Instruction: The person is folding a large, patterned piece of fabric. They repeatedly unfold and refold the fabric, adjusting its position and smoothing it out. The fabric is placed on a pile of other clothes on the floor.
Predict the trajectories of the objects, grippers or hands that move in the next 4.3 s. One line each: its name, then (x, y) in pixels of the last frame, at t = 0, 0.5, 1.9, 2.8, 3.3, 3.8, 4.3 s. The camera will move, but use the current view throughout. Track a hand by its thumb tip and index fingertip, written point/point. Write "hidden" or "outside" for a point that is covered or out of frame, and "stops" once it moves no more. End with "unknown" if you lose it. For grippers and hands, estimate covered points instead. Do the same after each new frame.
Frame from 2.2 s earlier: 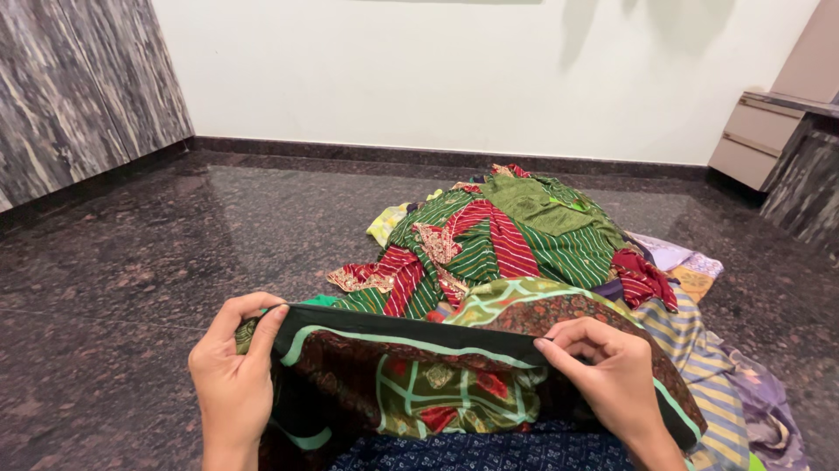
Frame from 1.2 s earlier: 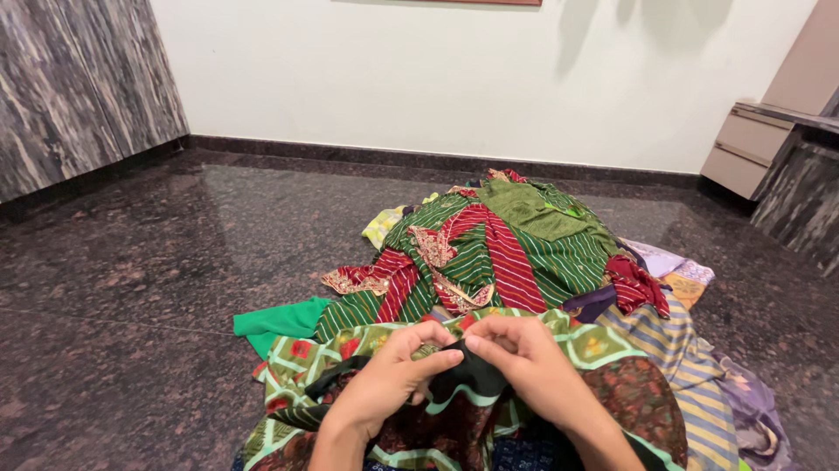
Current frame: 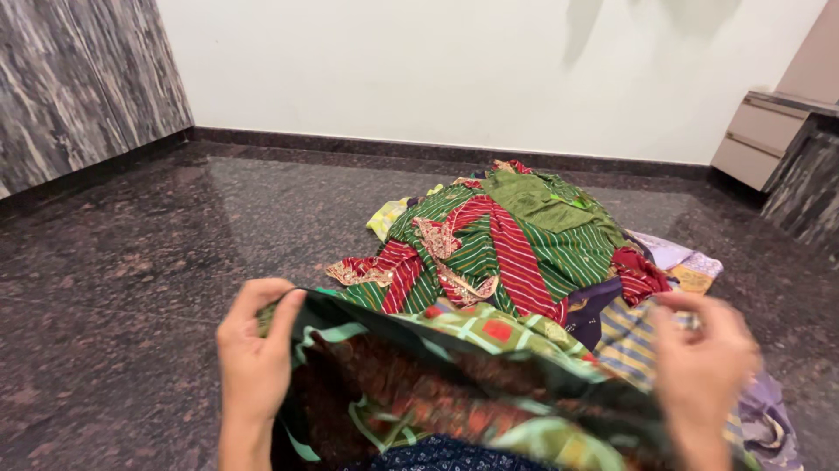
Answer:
green and brown patterned saree with dark border: (459, 390) (455, 403) (445, 396) (434, 399) (442, 388) (422, 394) (427, 389)
left hand: (298, 294)/(293, 293) (334, 325)/(333, 319) (310, 316)/(308, 314) (274, 322)/(272, 318) (264, 321)/(261, 315) (271, 317)/(269, 314) (264, 312)/(262, 310)
right hand: (657, 306)/(666, 298) (426, 364)/(423, 331) (465, 396)/(463, 377) (446, 404)/(445, 389) (497, 339)/(498, 327) (433, 401)/(418, 374) (482, 356)/(478, 338)

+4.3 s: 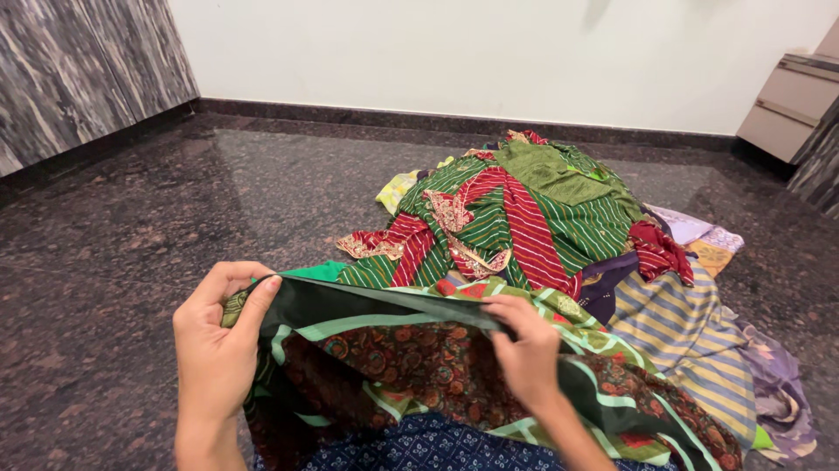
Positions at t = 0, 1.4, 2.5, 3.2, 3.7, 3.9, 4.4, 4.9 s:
green and brown patterned saree with dark border: (439, 360) (442, 359) (443, 332) (471, 366) (457, 362) (484, 340) (460, 353) (460, 359)
left hand: (273, 280)/(271, 278) (277, 286)/(276, 281) (297, 262)/(294, 262) (477, 323)/(468, 319) (273, 252)/(269, 260) (313, 262)/(309, 272) (370, 288)/(366, 285) (391, 289)/(386, 286)
right hand: (495, 328)/(491, 310) (521, 312)/(523, 306) (555, 276)/(541, 285) (481, 317)/(474, 318) (587, 363)/(567, 346) (697, 279)/(718, 258) (509, 384)/(507, 375) (481, 341)/(484, 325)

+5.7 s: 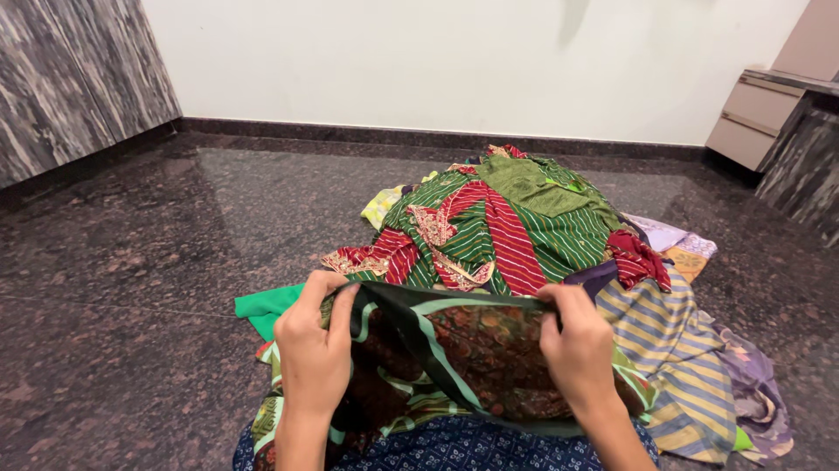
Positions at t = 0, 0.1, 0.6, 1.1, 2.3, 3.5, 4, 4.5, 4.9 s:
green and brown patterned saree with dark border: (439, 357) (439, 360) (434, 360) (435, 356) (424, 357) (419, 354) (448, 368) (421, 362) (403, 335)
left hand: (350, 285)/(342, 285) (349, 282)/(340, 281) (340, 273)/(330, 274) (335, 271)/(327, 275) (293, 279)/(288, 281) (279, 275)/(267, 264) (458, 344)/(456, 343) (234, 264)/(234, 271) (204, 289)/(201, 299)
right hand: (547, 311)/(545, 290) (541, 326)/(536, 303) (505, 367)/(502, 354) (510, 362)/(501, 350) (568, 334)/(567, 329) (534, 330)/(531, 340) (461, 336)/(461, 343) (519, 457)/(510, 455) (632, 297)/(621, 267)

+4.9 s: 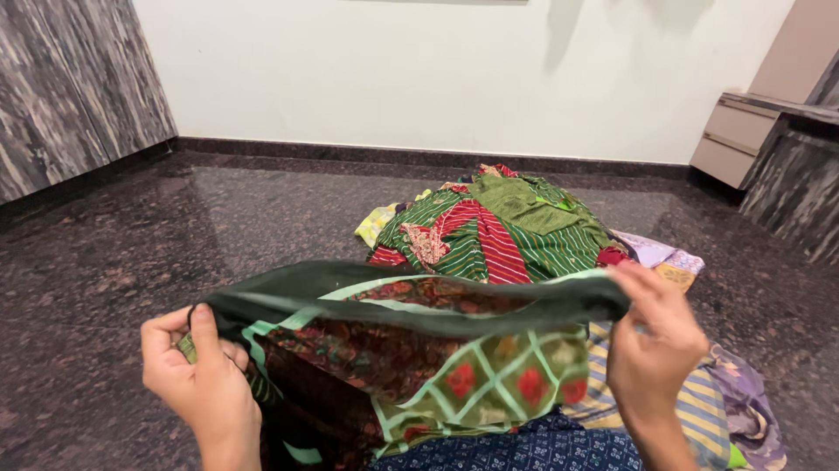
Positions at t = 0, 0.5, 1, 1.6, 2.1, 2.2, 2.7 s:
green and brown patterned saree with dark border: (400, 356) (416, 379) (412, 385) (415, 386) (416, 376) (415, 359) (539, 207)
left hand: (201, 310)/(198, 320) (271, 308)/(270, 316) (249, 313)/(248, 320) (259, 313)/(259, 322) (259, 292)/(254, 299) (266, 264)/(262, 270) (336, 160)/(333, 151)
right hand: (626, 318)/(615, 288) (537, 387)/(537, 365) (549, 380)/(543, 369) (579, 365)/(584, 351) (599, 352)/(595, 343) (610, 338)/(614, 327) outside

